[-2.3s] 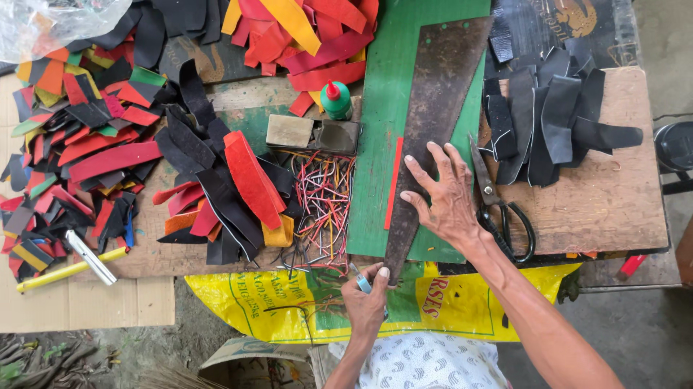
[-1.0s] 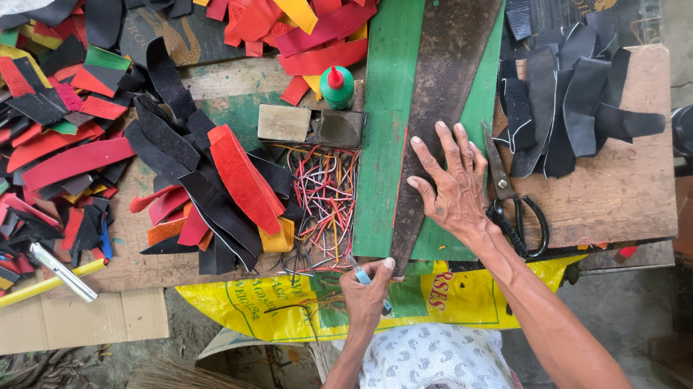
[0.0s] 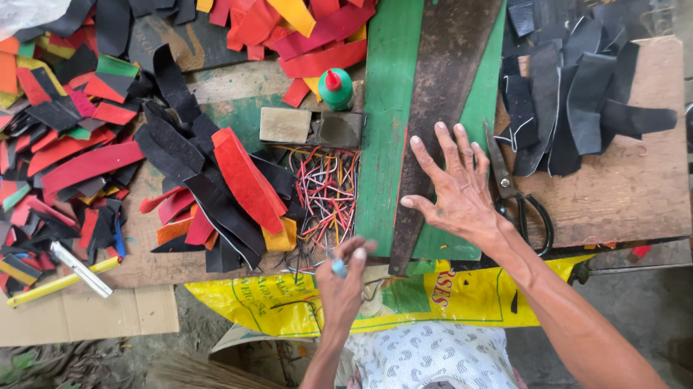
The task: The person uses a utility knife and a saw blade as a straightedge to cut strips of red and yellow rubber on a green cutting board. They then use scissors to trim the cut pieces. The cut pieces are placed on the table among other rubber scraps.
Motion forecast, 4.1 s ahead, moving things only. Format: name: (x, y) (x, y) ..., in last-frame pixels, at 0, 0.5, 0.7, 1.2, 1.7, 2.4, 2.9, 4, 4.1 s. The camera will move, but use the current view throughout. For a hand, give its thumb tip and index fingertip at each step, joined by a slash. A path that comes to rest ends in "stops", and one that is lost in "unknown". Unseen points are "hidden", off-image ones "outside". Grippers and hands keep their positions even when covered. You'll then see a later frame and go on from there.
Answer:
blue utility knife: (338, 266) (357, 244) (349, 247) (365, 258) (378, 199) (398, 161) (401, 157) (400, 167) (399, 187)
left hand: (360, 253)/(361, 242) (379, 232)/(374, 216) (370, 233)/(364, 219) (369, 236)/(367, 228) (387, 194)/(378, 173) (401, 165)/(402, 156) (405, 161)/(406, 155) (403, 176)/(403, 177) (400, 196)/(400, 191)
right hand: (404, 203)/(413, 142) (404, 202)/(412, 141) (403, 208)/(413, 140) (404, 205)/(415, 138) (412, 202)/(415, 138) (424, 196)/(415, 140) (422, 197)/(415, 139) (418, 194)/(412, 138) (415, 195)/(412, 137)

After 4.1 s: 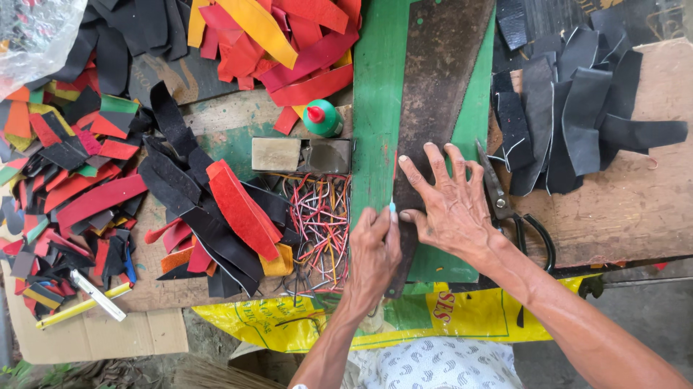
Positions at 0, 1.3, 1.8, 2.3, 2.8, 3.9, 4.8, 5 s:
blue utility knife: (392, 209) (322, 205) (330, 213) (337, 181) (309, 163) (328, 176) (328, 207) (325, 207)
left hand: (393, 218)/(393, 213) (322, 187)/(338, 198) (321, 193)/(335, 206) (334, 201)/(337, 184) (319, 189)/(318, 173) (326, 203)/(328, 185) (319, 192)/(326, 179) (317, 191)/(324, 179)

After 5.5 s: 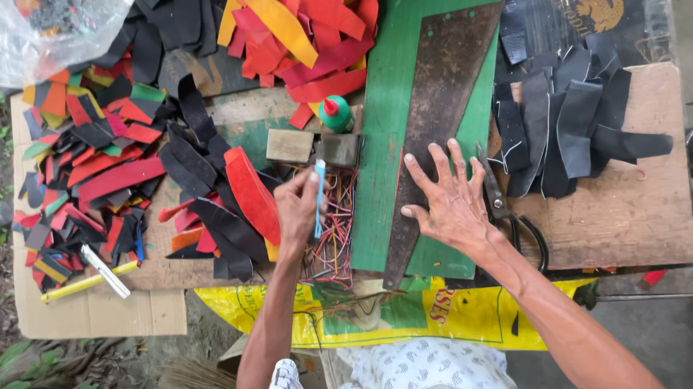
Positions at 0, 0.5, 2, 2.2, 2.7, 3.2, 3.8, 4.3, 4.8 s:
blue utility knife: (319, 197) (351, 293) (398, 175) (397, 175) (398, 175) (400, 175) (396, 210) (386, 188) (351, 193)
left hand: (318, 173)/(331, 183) (350, 283)/(359, 279) (398, 181)/(401, 173) (398, 181)/(401, 173) (399, 183)/(401, 175) (399, 186)/(400, 186) (396, 220)/(399, 216) (393, 188)/(386, 182) (360, 192)/(353, 194)
right hand: (406, 216)/(409, 162) (406, 217)/(409, 163) (414, 208)/(411, 158) (414, 207)/(410, 158) (414, 208)/(410, 160) (418, 206)/(410, 158) (415, 208)/(411, 157) stops

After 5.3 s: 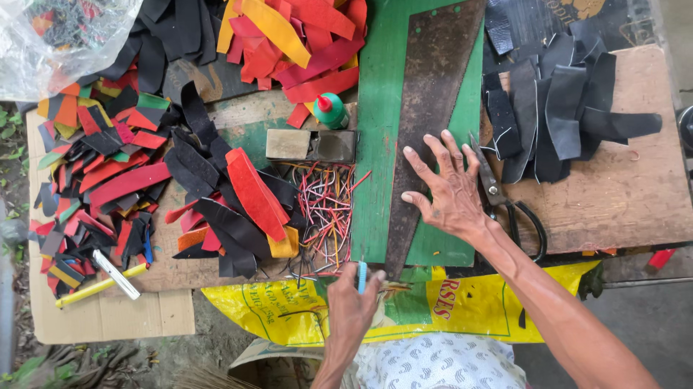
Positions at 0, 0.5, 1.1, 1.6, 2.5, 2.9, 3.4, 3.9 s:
blue utility knife: (362, 277) (281, 260) (282, 254) (324, 247) (300, 245) (335, 236) (263, 252) (249, 232)
rusty saw blade: (428, 111) (397, 112) (386, 113) (396, 103) stops
red rubber strip: hidden (403, 191) (416, 184) (414, 236) (409, 261) (403, 260) (366, 175) hidden
left hand: (382, 272)/(370, 278) (297, 243)/(293, 246) (297, 238)/(294, 243) (348, 240)/(336, 240) (323, 228)/(315, 225) (363, 225)/(348, 223) (275, 231)/(274, 226) (264, 221)/(254, 232)
right hand: (405, 197)/(408, 152) (399, 206)/(430, 157) (417, 200)/(434, 163) (412, 260)/(421, 228) (413, 281)/(417, 249) (407, 282)/(410, 251) (373, 183)/(371, 144) (374, 232)/(372, 205)

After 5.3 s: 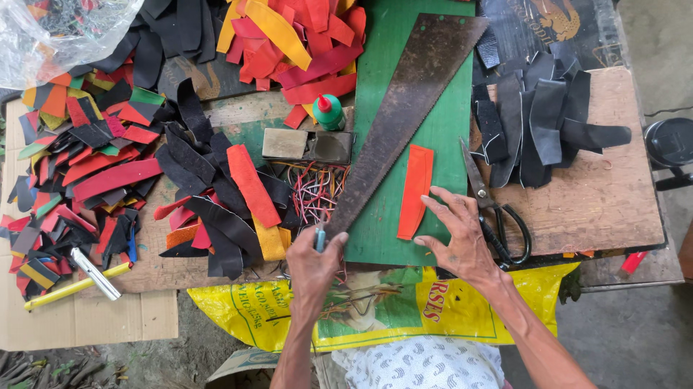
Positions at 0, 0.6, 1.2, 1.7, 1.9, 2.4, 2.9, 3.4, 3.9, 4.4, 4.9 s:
blue utility knife: (321, 239) (325, 252) (363, 289) (360, 286) (360, 286) (359, 286) (358, 286) (356, 286) (357, 286) (342, 241) (380, 176)
rusty saw blade: (405, 108) (413, 113) (422, 135) (418, 130) (417, 130) (417, 129) stops
orange-red rubber strip: (415, 191) (403, 199) (383, 190) (383, 190) (383, 190) (383, 190) hidden hidden hidden hidden hidden
left hand: (343, 236)/(327, 228) (343, 244)/(346, 241) (379, 276)/(381, 275) (379, 274)/(383, 279) (380, 274)/(384, 279) (379, 273)/(383, 281) (378, 273)/(382, 284) (374, 273)/(380, 283) (375, 273)/(380, 285) (347, 246)/(352, 235) (381, 183)/(384, 177)
right hand: (418, 244)/(424, 199) (405, 238)/(411, 196) (398, 200)/(403, 167) (397, 194)/(400, 160) (396, 193)/(400, 159) (396, 192)/(398, 158) (394, 196)/(397, 159) (389, 212)/(395, 160) (387, 221)/(395, 160) (388, 218)/(394, 158) (404, 208)/(395, 157)

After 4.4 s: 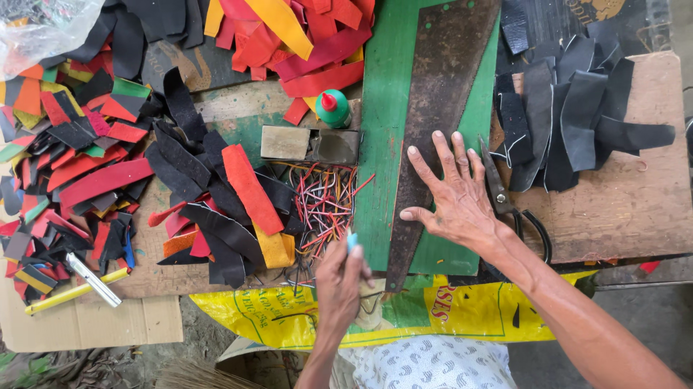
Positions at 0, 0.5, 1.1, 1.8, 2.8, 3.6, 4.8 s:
blue utility knife: (352, 242) (395, 171) (398, 168) (399, 173) (397, 169) (398, 174) (395, 178)
left hand: (358, 248)/(363, 234) (396, 181)/(400, 171) (400, 175)/(400, 167) (400, 183)/(400, 177) (396, 176)/(396, 167) (398, 185)/(398, 180) (396, 184)/(394, 176)
right hand: (402, 216)/(412, 150) (421, 205)/(412, 149) (418, 205)/(411, 153) (420, 205)/(411, 152) (415, 207)/(409, 153) stops

